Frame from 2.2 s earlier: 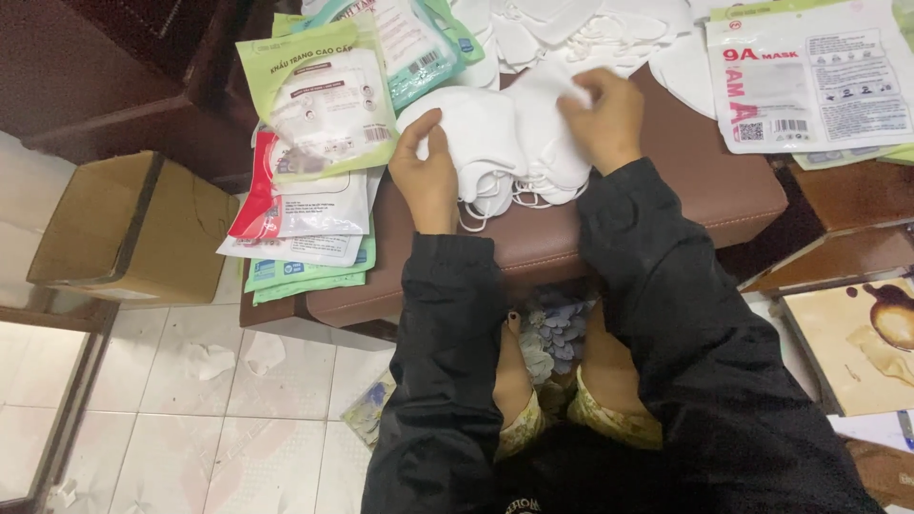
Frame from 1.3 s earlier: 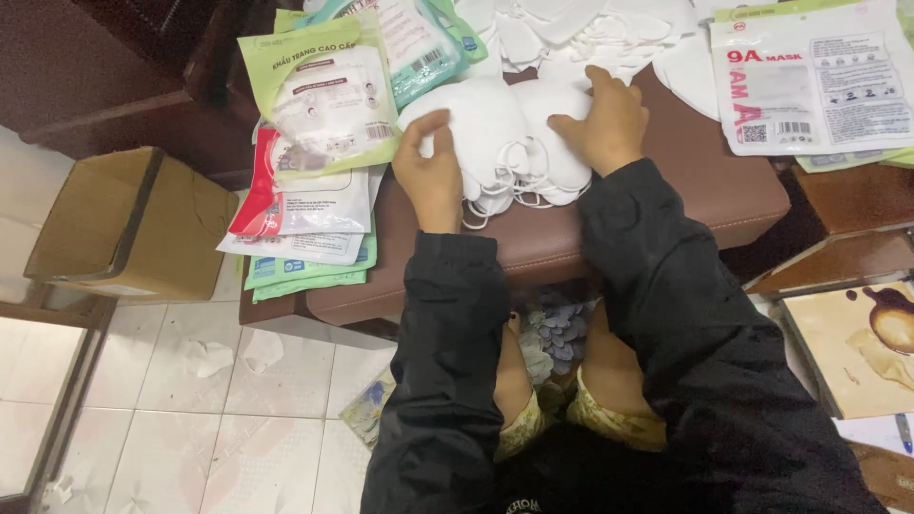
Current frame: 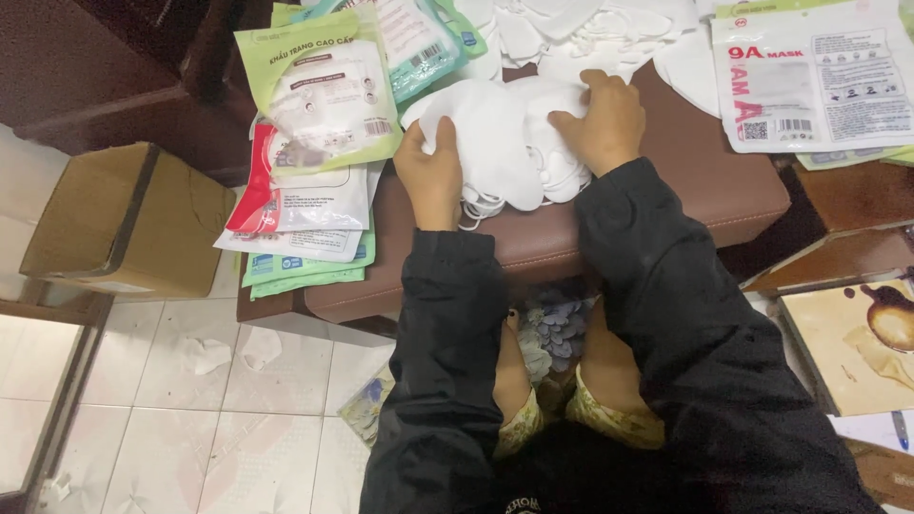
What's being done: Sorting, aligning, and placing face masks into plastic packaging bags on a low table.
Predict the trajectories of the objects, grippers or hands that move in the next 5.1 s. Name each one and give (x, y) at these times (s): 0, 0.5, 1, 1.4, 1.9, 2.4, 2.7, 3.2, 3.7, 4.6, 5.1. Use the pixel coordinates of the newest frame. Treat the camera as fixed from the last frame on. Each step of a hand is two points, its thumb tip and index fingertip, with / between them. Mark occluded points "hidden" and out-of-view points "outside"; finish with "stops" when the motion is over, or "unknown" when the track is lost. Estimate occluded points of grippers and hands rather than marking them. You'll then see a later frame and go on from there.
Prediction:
stack of white face masks: (478, 140) (480, 138) (475, 140) (470, 141) (484, 146) (481, 143) (480, 141) (468, 135) (467, 137) (479, 138) (487, 163)
white face mask: (554, 111) (556, 110) (559, 65) (539, 84) (495, 117) (484, 121) hidden hidden hidden hidden hidden
white face mask: hidden hidden hidden hidden hidden hidden (552, 55) (460, 111) hidden hidden hidden
white face mask: hidden hidden hidden hidden hidden hidden hidden (550, 131) (570, 77) (479, 117) hidden
white face mask: hidden hidden hidden hidden hidden hidden hidden hidden hidden (559, 112) (519, 86)
left hand: (446, 127)/(442, 120) (447, 127)/(441, 119) (439, 130)/(428, 111) (448, 119)/(449, 111) (458, 137)/(447, 117) (443, 138)/(419, 96) (442, 136)/(447, 111) (428, 121)/(425, 114) (426, 124)/(423, 116) (448, 126)/(440, 122) (453, 110)/(455, 115)
right hand: (559, 117)/(582, 78) (567, 116)/(594, 73) (607, 66)/(624, 61) (591, 72)/(597, 38) (548, 93)/(554, 81) (529, 130)/(536, 82) (590, 66)/(592, 48) (559, 95)/(573, 78) (605, 64)/(617, 48) (576, 109)/(588, 87) (564, 81)/(578, 49)

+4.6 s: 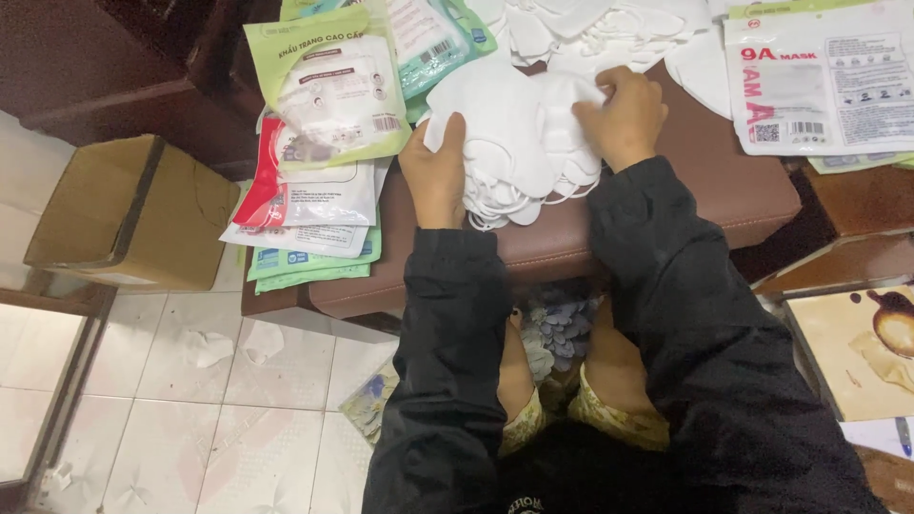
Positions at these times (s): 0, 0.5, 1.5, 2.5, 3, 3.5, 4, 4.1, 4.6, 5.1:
stack of white face masks: (488, 136) (496, 160) (484, 134) (489, 149) (488, 131) (508, 150) (496, 147) (496, 147) (507, 160) (489, 142)
white face mask: (568, 111) (530, 83) (478, 110) hidden hidden hidden hidden hidden hidden hidden
white face mask: hidden hidden (595, 57) (525, 106) (498, 102) hidden hidden hidden hidden hidden
white face mask: hidden hidden hidden hidden (619, 70) (511, 140) (494, 135) (494, 136) hidden hidden
white face mask: hidden hidden hidden hidden hidden hidden (585, 111) (582, 108) (515, 100) (480, 119)
left hand: (457, 123)/(449, 119) (464, 107)/(464, 112) (450, 124)/(437, 123) (450, 115)/(447, 113) (445, 117)/(439, 111) (494, 118)/(482, 114) (470, 125)/(455, 123) (471, 125)/(457, 123) (472, 108)/(478, 114) (464, 123)/(388, 86)
right hand: (585, 108)/(598, 86) (576, 79)/(590, 47) (654, 36)/(667, 22) (588, 64)/(593, 65) (657, 39)/(651, 31) (537, 109)/(542, 90) (603, 110)/(647, 68) (608, 101)/(624, 81) (551, 104)/(556, 80) (596, 118)/(636, 79)

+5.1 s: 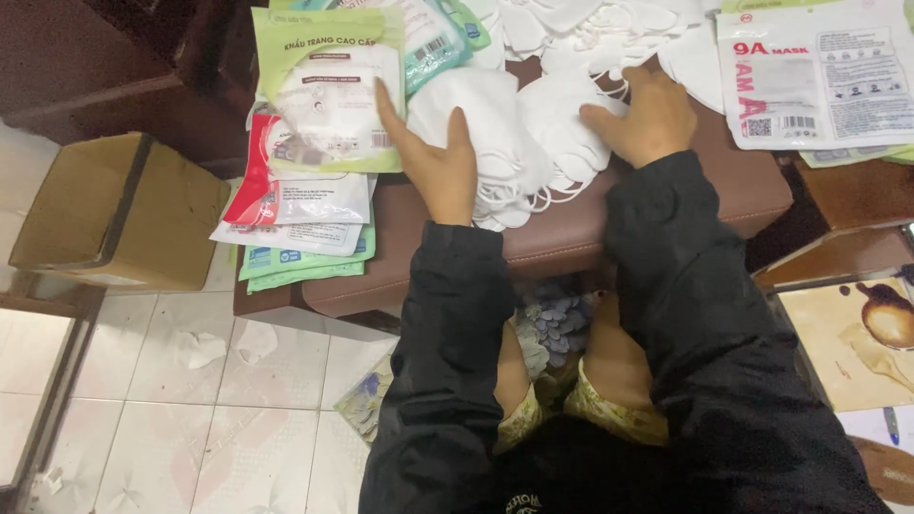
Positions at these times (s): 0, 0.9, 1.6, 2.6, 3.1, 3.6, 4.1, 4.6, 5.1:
stack of white face masks: (483, 140) (512, 159) (484, 135) (496, 141) (485, 132) (484, 130) (495, 138) (510, 138) (501, 137)
white face mask: (568, 117) (512, 113) (477, 102) hidden hidden hidden hidden hidden hidden
white face mask: hidden hidden (571, 102) (575, 73) (482, 114) hidden hidden hidden hidden
white face mask: hidden hidden hidden hidden (571, 110) (573, 114) (596, 52) (514, 110) (504, 111)
left hand: (457, 121)/(381, 84) (502, 126)/(431, 74) (444, 131)/(449, 106) (469, 112)/(465, 108) (452, 125)/(404, 86) (450, 124)/(449, 107) (464, 113)/(462, 111) (466, 119)/(466, 115) (460, 121)/(456, 122)
right hand: (589, 116)/(628, 77) (532, 114)/(549, 58) (593, 105)/(601, 91) (613, 72)/(621, 68) (609, 86)/(629, 82) (586, 121)/(627, 79) (634, 55)/(635, 47) (575, 115)/(602, 91) (636, 53)/(650, 42)

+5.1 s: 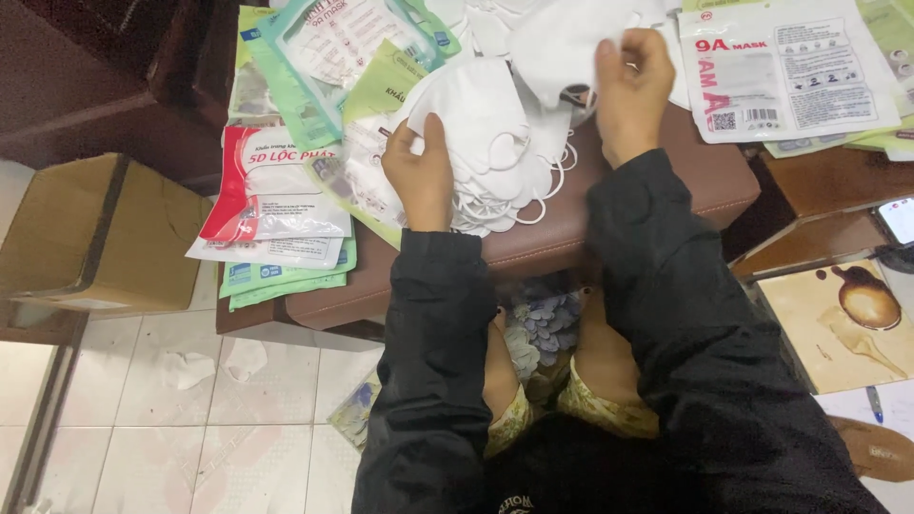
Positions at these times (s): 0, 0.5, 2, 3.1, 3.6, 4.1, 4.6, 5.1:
stack of white face masks: (476, 137) (497, 145) (476, 122) (461, 119) (471, 123) (476, 128) (491, 141) (405, 103)
white face mask: (568, 46) (497, 102) hidden hidden hidden hidden hidden hidden
white face mask: hidden hidden (557, 114) (543, 101) (555, 107) (605, 58) (500, 125) hidden
left hand: (433, 123)/(429, 124) (457, 102)/(467, 106) (437, 123)/(444, 101) (416, 110)/(418, 108) (429, 112)/(428, 110) (430, 114)/(428, 113) (461, 124)/(455, 120) (351, 116)/(359, 107)
right hand: (604, 49)/(616, 38) (531, 96)/(537, 94) (602, 82)/(604, 81) (539, 120)/(571, 85) (573, 107)/(606, 74) (637, 37)/(638, 28) (522, 106)/(518, 99) (496, 156)/(504, 129)

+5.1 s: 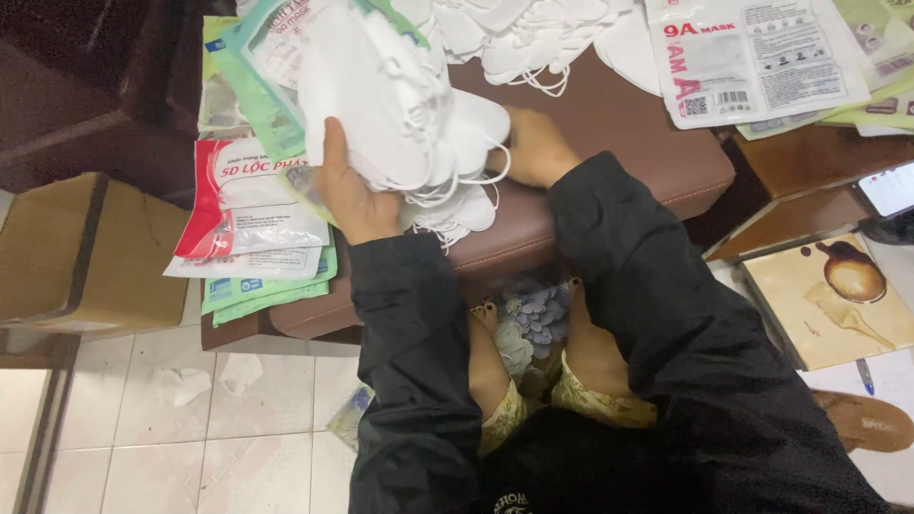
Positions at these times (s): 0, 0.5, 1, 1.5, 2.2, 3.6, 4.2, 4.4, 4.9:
stack of white face masks: (383, 107) (380, 113) (444, 127) (473, 143) (448, 131) (452, 133) (466, 147) (467, 139) (430, 127)
white face mask: (474, 128) (509, 121) (550, 71) (498, 87) (444, 111) hidden hidden hidden hidden
white face mask: hidden hidden hidden hidden (536, 104) (451, 114) hidden hidden hidden
white face mask: hidden hidden hidden hidden hidden (545, 93) (484, 83) (461, 108) (421, 99)
left hand: (329, 123)/(337, 114) (336, 131)/(346, 122) (398, 119)/(396, 114) (423, 98)/(442, 107) (412, 117)/(398, 101) (423, 129)/(363, 74) (428, 101)/(426, 99) (435, 121)/(421, 104) (386, 130)/(384, 110)
right hand: (477, 155)/(483, 127) (537, 116)/(537, 88) (604, 39)/(603, 33) (559, 64)/(559, 54) (550, 110)/(576, 66) (558, 103)/(591, 59) (530, 75)/(534, 53) (504, 88)/(500, 77) (521, 107)/(520, 93)

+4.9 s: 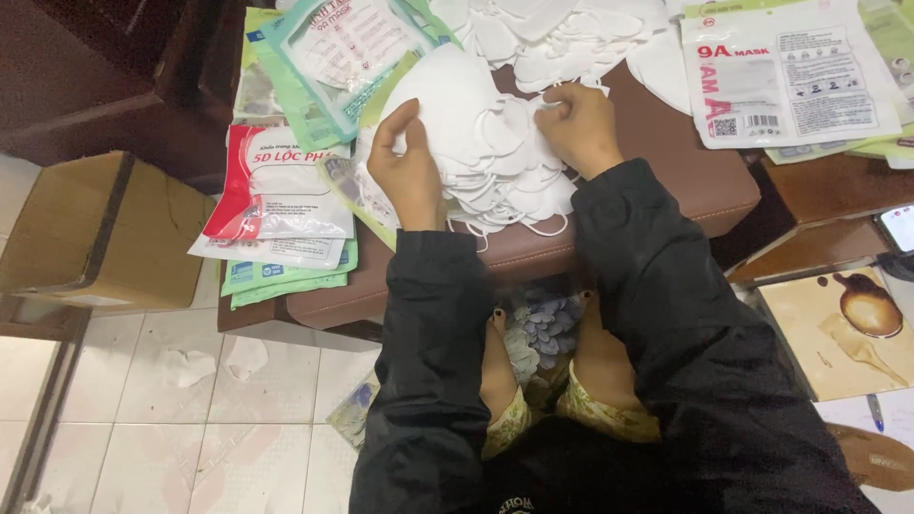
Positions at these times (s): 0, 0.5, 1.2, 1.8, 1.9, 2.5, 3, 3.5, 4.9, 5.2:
stack of white face masks: (460, 128) (459, 129) (467, 132) (464, 132) (463, 132) (494, 141) (482, 133) (497, 146) (475, 144) (487, 135)
white face mask: (540, 121) (549, 115) (541, 69) (463, 112) hidden hidden hidden hidden hidden hidden
white face mask: hidden hidden hidden (544, 114) (534, 117) (498, 115) (479, 107) hidden hidden hidden
white face mask: hidden hidden hidden hidden hidden hidden (562, 107) (507, 89) hidden hidden
white face mask: hidden hidden hidden hidden hidden hidden hidden hidden (527, 83) (490, 121)
left hand: (417, 129)/(416, 109) (419, 127)/(419, 109) (427, 120)/(427, 107) (424, 126)/(412, 98) (423, 130)/(423, 110) (458, 124)/(454, 120) (438, 128)/(438, 111) (444, 101)/(453, 101) (422, 104)/(429, 110) (437, 121)/(432, 116)
right hand: (549, 115)/(549, 101) (522, 136)/(542, 95) (581, 76)/(582, 62) (535, 131)/(552, 91) (546, 112)/(558, 95) (545, 90)/(545, 85) (587, 109)/(592, 99) (552, 88)/(555, 72) (567, 78)/(573, 68) (564, 92)/(575, 85)

